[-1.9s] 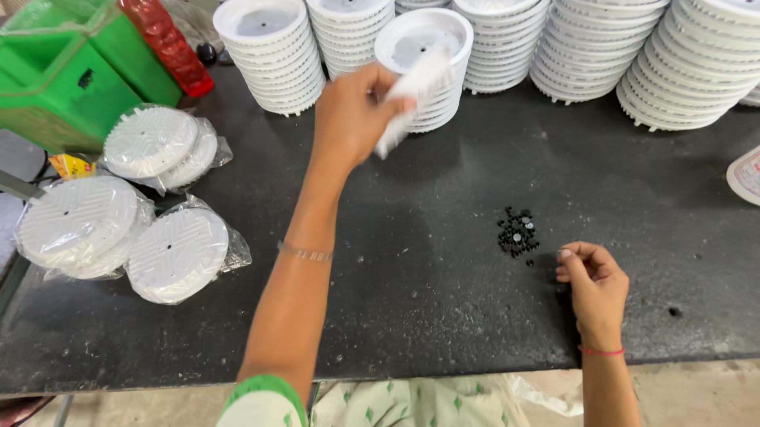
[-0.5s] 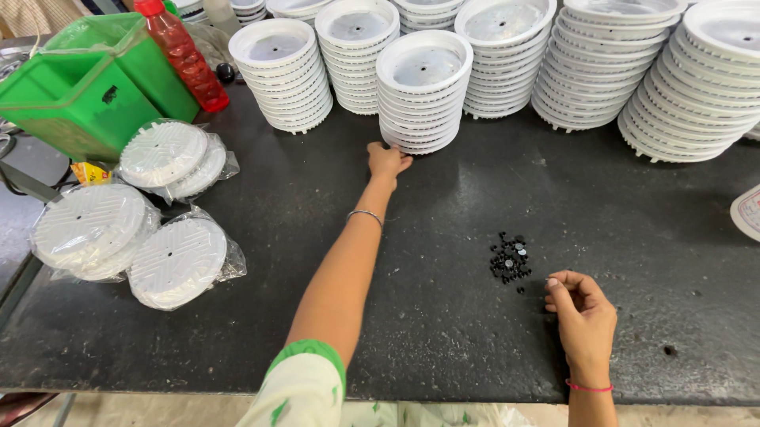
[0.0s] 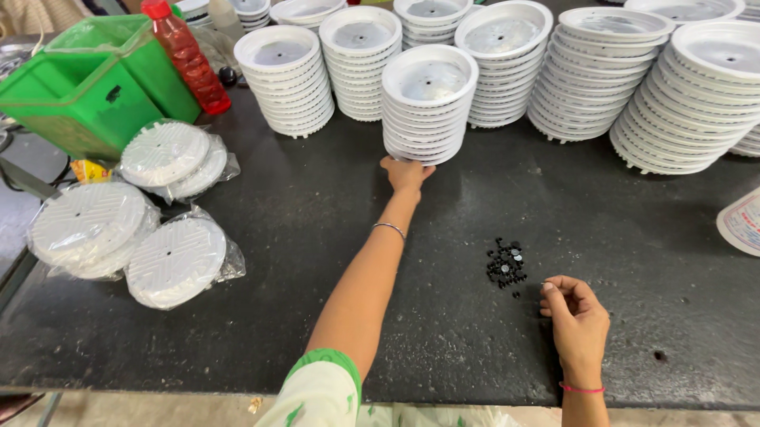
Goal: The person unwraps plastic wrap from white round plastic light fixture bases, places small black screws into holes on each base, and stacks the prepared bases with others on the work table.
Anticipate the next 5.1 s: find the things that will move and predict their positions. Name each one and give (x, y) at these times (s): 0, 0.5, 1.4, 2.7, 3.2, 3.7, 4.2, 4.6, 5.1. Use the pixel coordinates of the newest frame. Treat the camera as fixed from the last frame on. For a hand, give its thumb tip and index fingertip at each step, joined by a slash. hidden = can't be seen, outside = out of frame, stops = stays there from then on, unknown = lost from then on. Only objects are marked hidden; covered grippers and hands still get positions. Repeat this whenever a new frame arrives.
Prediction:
white round fixture base: (430, 76) (430, 77) (430, 80) (410, 89) (410, 89) (410, 89) hidden hidden hidden
stack of white fixture bases: (426, 109) (427, 109) (427, 112) (411, 141) stops
white ribbed round fixture base: (176, 261) (176, 261) (176, 261) (176, 261) (217, 248) (360, 290) (381, 303) (383, 308) (377, 308)
clear plastic bag: (186, 259) (186, 259) (186, 259) (186, 259) (223, 247) (361, 289) (380, 303) (382, 308) (390, 311)
left hand: (422, 151)/(397, 149) (389, 131)/(393, 145) (393, 142)/(395, 160) (152, 249)/(86, 265) (215, 241)/(159, 231) (373, 285)/(352, 237) (381, 302)/(387, 274) (381, 301)/(378, 292) (349, 275)/(346, 277)
right hand: (550, 286)/(549, 282) (549, 286)/(547, 282) (549, 288)/(549, 282) (550, 280)/(552, 278) (576, 293)/(581, 285) (370, 308)/(388, 249) (400, 305)/(398, 286) (405, 308)/(408, 300) (451, 321)/(444, 316)

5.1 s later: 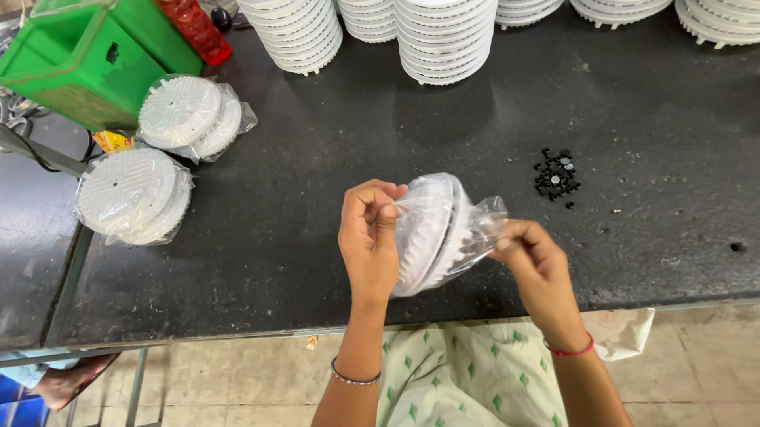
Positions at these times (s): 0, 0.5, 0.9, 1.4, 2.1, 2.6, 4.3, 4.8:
white ribbed round fixture base: (427, 232) (438, 238) (447, 250) (454, 251) (455, 227) (455, 212) stops
clear plastic bag: (443, 234) (441, 245) (463, 254) (481, 257) (337, 243) (364, 242) hidden hidden
left hand: (394, 202)/(392, 205) (446, 225)/(446, 225) (465, 237)/(467, 234) (398, 232)/(382, 224) (226, 251)/(243, 231) (267, 269)/(294, 278) (476, 371)/(476, 342) (171, 216)/(149, 227)
right hand: (503, 238)/(496, 235) (487, 274)/(474, 262) (494, 298)/(536, 224) (565, 259)/(566, 244) (514, 221)/(505, 224) (379, 294)/(395, 205) (551, 292)/(558, 295) unknown

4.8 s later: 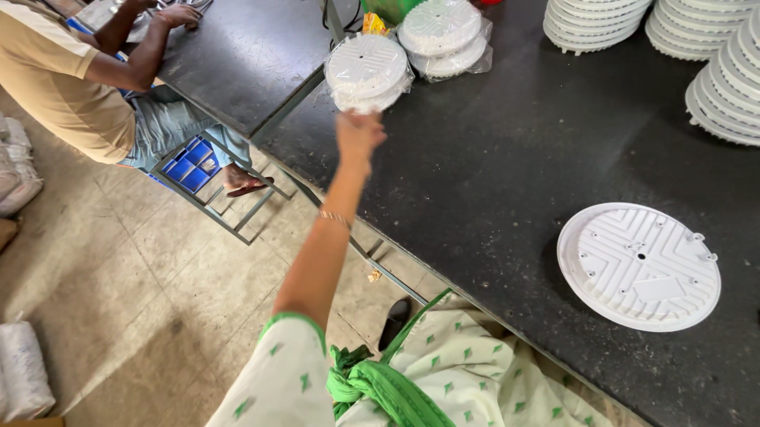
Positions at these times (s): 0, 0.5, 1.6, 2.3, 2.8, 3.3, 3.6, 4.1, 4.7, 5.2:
white ribbed round fixture base: (639, 266) (639, 266) (603, 143) (602, 125) stops
white ribbed round fixture base: (365, 66) (367, 64) (445, 175) (587, 236) (585, 254) (585, 264) (569, 258) (575, 257) (582, 282) (560, 284)
clear plastic bag: (365, 66) (367, 64) (446, 179) (586, 236) (583, 255) (583, 265) (578, 267) (576, 260) (606, 300) (581, 302)
left hand: (384, 102)/(361, 101) (362, 47)/(354, 56) (405, 176)/(401, 166) (563, 280)/(545, 227) (583, 250)/(600, 228) (562, 238)/(562, 235) (544, 206)/(540, 207) (593, 247)/(583, 244) (620, 296)/(621, 282) (493, 277)/(478, 276)

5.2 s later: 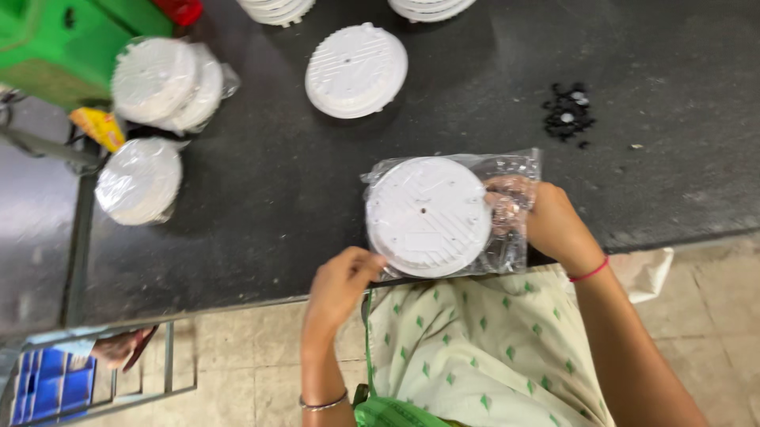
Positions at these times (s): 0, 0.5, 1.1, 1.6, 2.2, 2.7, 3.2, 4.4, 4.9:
white ribbed round fixture base: (429, 216) (413, 197) (334, 171) (334, 171) (334, 171) (334, 171) (334, 171) (270, 143) (260, 140)
clear plastic bag: (452, 215) (303, 230) (254, 271) (424, 210) (555, 304) hidden hidden hidden hidden
left hand: (381, 255)/(373, 262) (222, 262)/(224, 254) (98, 325)/(135, 309) (377, 207)/(374, 204) (524, 306)/(530, 295) (475, 218)/(475, 210) (485, 226)/(480, 217) (313, 162)/(312, 145) (329, 28)/(301, 22)
right hand: (494, 201)/(491, 191) (467, 180)/(462, 179) (344, 237)/(344, 162) (439, 211)/(431, 183) (579, 323)/(566, 290) (584, 228)/(590, 220) (573, 230)/(579, 222) (569, 262)/(568, 251) (570, 307)/(560, 293)

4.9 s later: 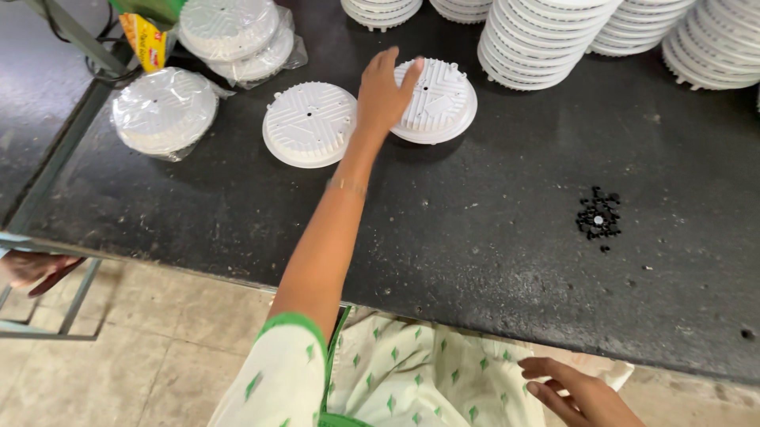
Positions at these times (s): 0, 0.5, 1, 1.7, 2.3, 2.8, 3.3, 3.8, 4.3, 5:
white ribbed round fixture base: (430, 101) (447, 139) (480, 200) (481, 201) (482, 203) (485, 203) (487, 202) (490, 203) (490, 202) (502, 203)
small black rubber plug: hidden hidden hidden hidden hidden hidden hidden hidden (571, 211) (493, 188)
left hand: (427, 53)/(399, 35) (462, 100)/(446, 87) (494, 161)/(479, 145) (485, 155)/(476, 145) (486, 155)/(475, 145) (487, 156)/(476, 146) (487, 155)/(476, 145) (487, 153)/(477, 145) (483, 143)/(475, 143) (493, 153)/(483, 143)
right hand: (536, 389)/(528, 372) (508, 387)/(496, 357) (664, 274)/(667, 263) (645, 241)/(654, 242) (595, 237)/(619, 212) (605, 223)/(607, 209) (574, 201)/(571, 190) (576, 211)/(576, 203) (571, 213)/(573, 203) (494, 191)/(490, 178)

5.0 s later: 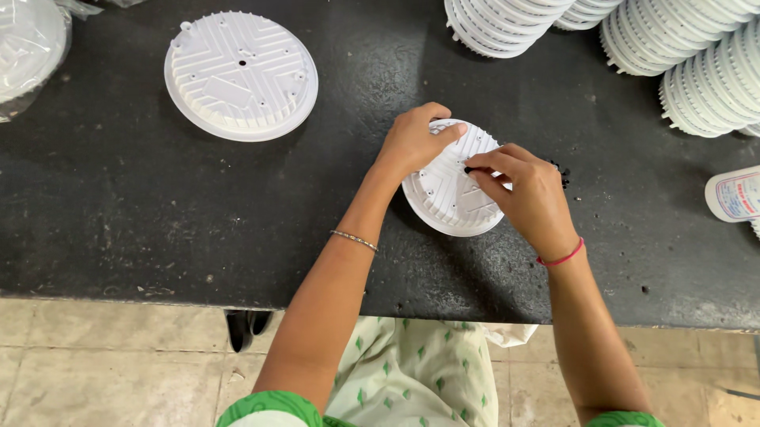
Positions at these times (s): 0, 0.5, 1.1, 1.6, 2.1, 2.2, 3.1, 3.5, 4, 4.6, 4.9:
white ribbed round fixture base: (457, 178) (459, 178) (458, 178) (458, 178) (457, 179) (457, 179) (447, 178) (449, 194) (454, 196) stops
small black rubber plug: (468, 170) (467, 170) (468, 170) hidden hidden hidden (457, 171) (460, 188) (464, 190) stops
small silver screw: (591, 242) (591, 242) (591, 242) (591, 242) (591, 242) (591, 242) (591, 242) (577, 199) (560, 192) (535, 182) (513, 177)
left hand: (462, 128)/(446, 114) (464, 129)/(447, 114) (460, 112)/(450, 119) (458, 106)/(450, 120) (458, 94)/(452, 114) (458, 93)/(452, 113) (423, 118)/(426, 116) (438, 132)/(442, 131) (443, 136)/(444, 133) stops
right hand: (475, 176)/(471, 161) (473, 177)/(470, 162) (479, 162)/(483, 99) (470, 177)/(468, 107) (466, 179)/(463, 113) (466, 177)/(464, 114) (547, 224)/(548, 210) (582, 202)/(585, 194) (577, 190)/(581, 186) (541, 182)/(539, 172) (519, 182)/(521, 172)

